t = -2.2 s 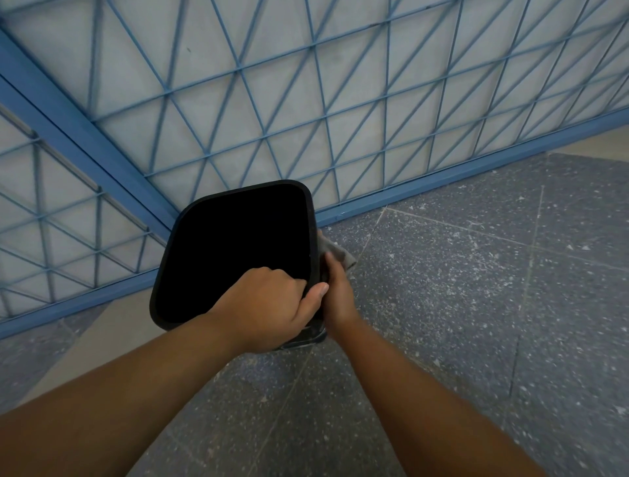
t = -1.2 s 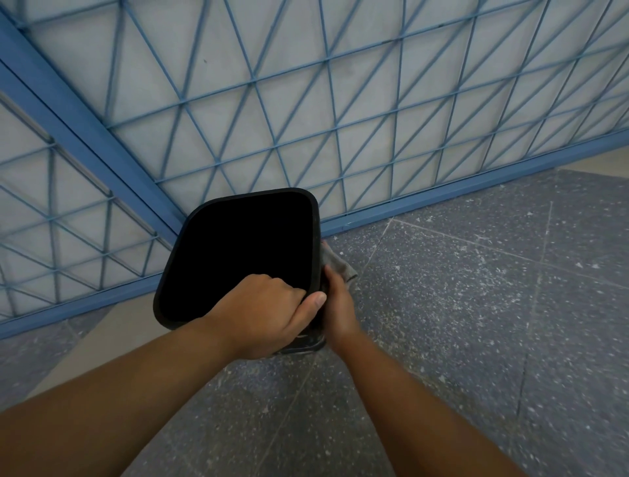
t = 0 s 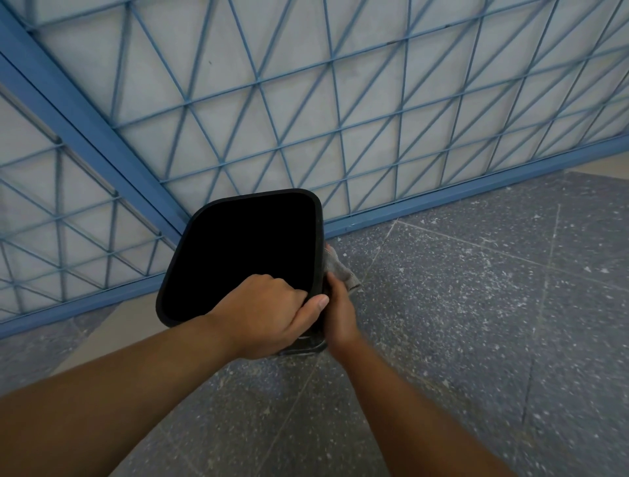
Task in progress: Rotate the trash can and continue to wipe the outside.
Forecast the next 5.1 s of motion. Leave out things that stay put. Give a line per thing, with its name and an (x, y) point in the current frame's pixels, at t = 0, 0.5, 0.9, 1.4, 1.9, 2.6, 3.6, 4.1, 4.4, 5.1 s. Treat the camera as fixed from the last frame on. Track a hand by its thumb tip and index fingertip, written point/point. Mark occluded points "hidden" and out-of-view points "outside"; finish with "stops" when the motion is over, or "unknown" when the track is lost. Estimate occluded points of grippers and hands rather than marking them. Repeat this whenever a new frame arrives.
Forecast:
gray cleaning cloth: (340, 270) (339, 264) (339, 268) (338, 260) (337, 269) (338, 273) (337, 276) (338, 269) (338, 262) (337, 242)
left hand: (326, 295)/(298, 318) (327, 296)/(296, 317) (327, 294)/(294, 319) (327, 295)/(286, 322) (327, 295)/(289, 321) stops
right hand: (326, 273)/(301, 271) (325, 273)/(303, 267) (325, 276)/(299, 273) (323, 268)/(295, 268) (323, 282)/(294, 278) (323, 282)/(297, 277) (322, 284)/(294, 282) (321, 283)/(301, 298) (322, 272)/(301, 288) (325, 246)/(299, 252)

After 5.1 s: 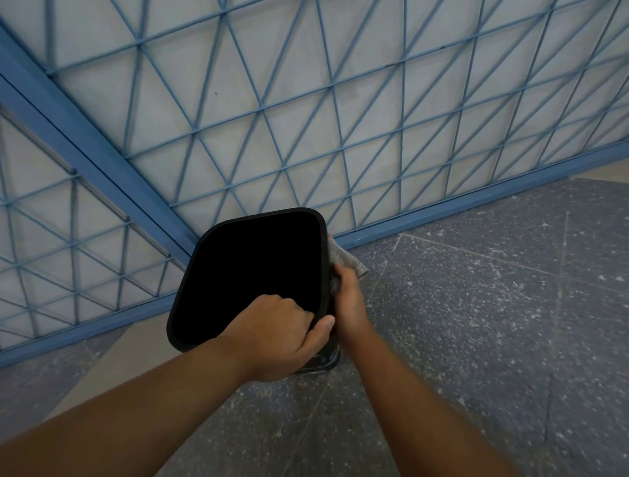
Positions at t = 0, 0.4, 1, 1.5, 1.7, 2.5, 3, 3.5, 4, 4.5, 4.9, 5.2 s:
black plastic trash can: (255, 282) (255, 282) (254, 282) (255, 284) (256, 282) (254, 282) (254, 282) (262, 285) (271, 283) (270, 285) stops
gray cleaning cloth: (344, 260) (344, 258) (345, 267) (345, 266) (345, 267) (345, 260) (344, 258) (388, 282) (367, 333) (363, 334) (348, 335) (347, 332)
left hand: (334, 315)/(300, 339) (333, 313)/(300, 339) (331, 312)/(303, 338) (331, 315)/(302, 340) (332, 313)/(300, 340) (333, 315)/(300, 340) (334, 318)/(299, 341) (341, 315)/(297, 344) (345, 288)/(326, 307) (346, 300)/(326, 328) (348, 296)/(321, 329) (346, 285)/(316, 333)
right hand: (332, 264)/(307, 272) (332, 262)/(306, 270) (333, 271)/(303, 278) (330, 270)/(301, 274) (335, 267)/(307, 271) (330, 257)/(304, 265) (330, 258)/(301, 264) (380, 280)/(352, 281) (353, 328)/(343, 303) (345, 311)/(339, 297) (341, 330)/(332, 310) (338, 332)/(324, 313)

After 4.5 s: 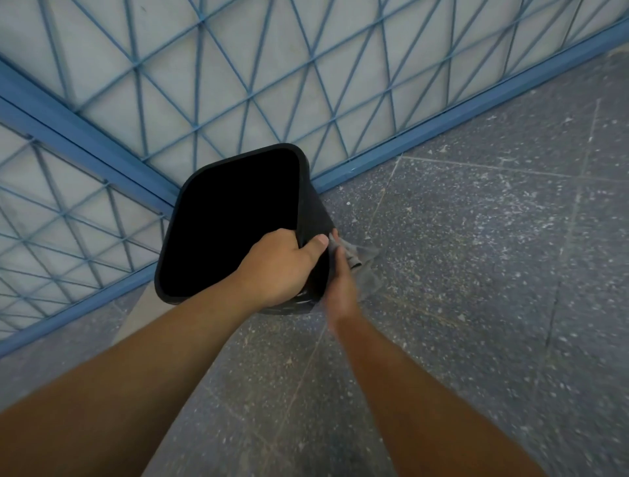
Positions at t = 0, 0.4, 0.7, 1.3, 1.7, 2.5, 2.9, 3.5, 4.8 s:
black plastic trash can: (246, 226) (243, 229) (242, 231) (241, 229) (240, 230) (236, 234) (224, 254) (240, 254) (252, 251)
gray cleaning cloth: (358, 266) (341, 268) (339, 265) (343, 271) (339, 276) (361, 274) (369, 269) (374, 271) (361, 243)
left hand: (326, 232)/(312, 262) (328, 227)/(302, 263) (323, 216)/(299, 268) (319, 221)/(298, 263) (319, 220)/(296, 262) (317, 216)/(292, 258) (297, 253)/(282, 259) (281, 255)/(246, 274) (336, 269)/(318, 282)
right hand: (336, 245)/(332, 232) (331, 264)/(323, 245) (329, 265)/(315, 249) (332, 265)/(322, 250) (328, 275)/(317, 261) (365, 258)/(339, 256) (383, 241)/(356, 247) (386, 245)/(362, 250) (335, 254)/(310, 244)

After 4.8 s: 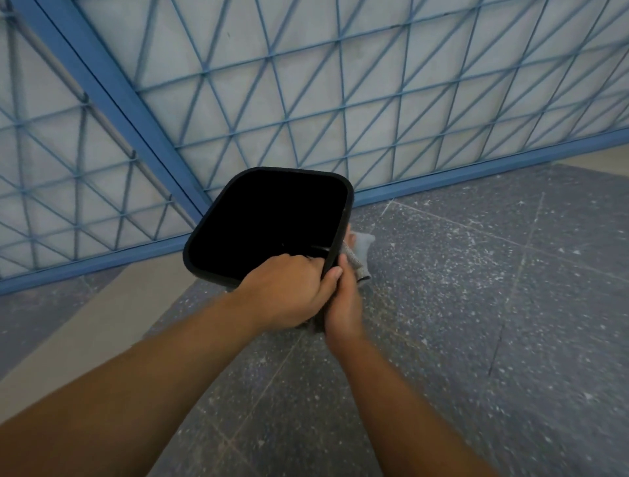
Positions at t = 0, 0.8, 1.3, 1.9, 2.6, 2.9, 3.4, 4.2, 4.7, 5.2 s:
black plastic trash can: (272, 240) (267, 236) (266, 235) stops
gray cleaning cloth: (359, 256) (354, 231) (353, 232) (351, 235) (348, 235) (349, 233) (347, 242) (348, 235) stops
left hand: (341, 267)/(319, 280) (339, 262)/(318, 277) (338, 261)/(319, 277) (338, 257)/(319, 278) stops
right hand: (337, 259)/(315, 249) (342, 230)/(314, 225) (339, 236)/(312, 228) (338, 238)/(313, 232) (343, 230)/(317, 219) (342, 231)/(317, 220) (334, 245)/(308, 236) (340, 233)/(315, 224) (333, 248)/(304, 244) (334, 233)/(308, 228)

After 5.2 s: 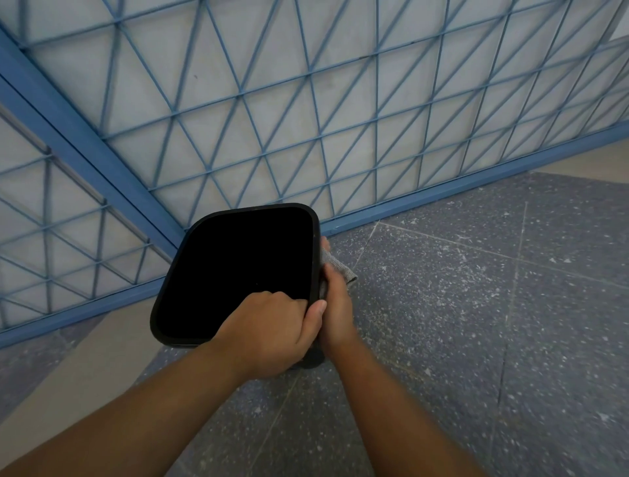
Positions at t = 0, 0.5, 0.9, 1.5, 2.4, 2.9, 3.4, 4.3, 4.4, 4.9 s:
gray cleaning cloth: (336, 268) (335, 267) (335, 256) (331, 246) (332, 253) (333, 268) (331, 257) (329, 257) (328, 257) (347, 268)
left hand: (326, 299)/(308, 324) (325, 299)/(306, 327) (324, 301)/(306, 328) (322, 303)/(298, 325) (319, 301)/(294, 330) (321, 301)/(299, 325) (321, 294)/(298, 322) (321, 292)/(298, 326) (320, 290)/(297, 325) (319, 297)/(286, 326)
right hand: (321, 269)/(294, 264) (320, 276)/(292, 277) (319, 255)/(293, 250) (312, 248)/(296, 253) (315, 253)/(296, 254) (315, 267)/(290, 261) (318, 258)/(295, 254) (318, 259)/(295, 261) (317, 262)/(288, 266) (360, 253)/(332, 231)

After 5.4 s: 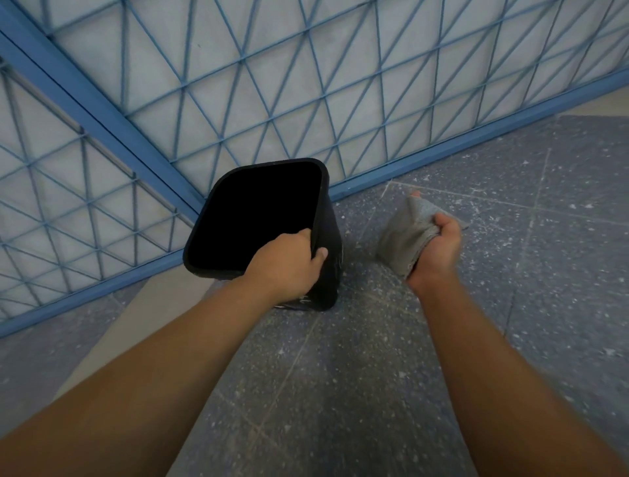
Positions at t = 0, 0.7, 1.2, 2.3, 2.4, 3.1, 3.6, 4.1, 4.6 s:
black plastic trash can: (265, 230) (261, 232) (243, 229) (255, 219) (251, 219) (241, 229) (245, 231) (247, 235) (241, 233)
gray cleaning cloth: (408, 234) (377, 264) (322, 238) (348, 229) (350, 228) (335, 226) (338, 247) (344, 246) (332, 243)
left hand: (325, 245)/(309, 247) (271, 222)/(265, 228) (262, 218)/(255, 234) (289, 218)/(284, 232) (282, 217)/(282, 229) (280, 226)/(277, 238) (285, 232)/(276, 247) (288, 234)/(279, 249) (270, 226)/(266, 240)
right hand: (435, 216)/(407, 201) (390, 244)/(368, 247) (301, 248)/(310, 213) (339, 220)/(347, 215) (330, 222)/(340, 211) (319, 224)/(329, 209) (318, 240)/(325, 226) (334, 240)/(344, 227) (315, 240)/(326, 220)

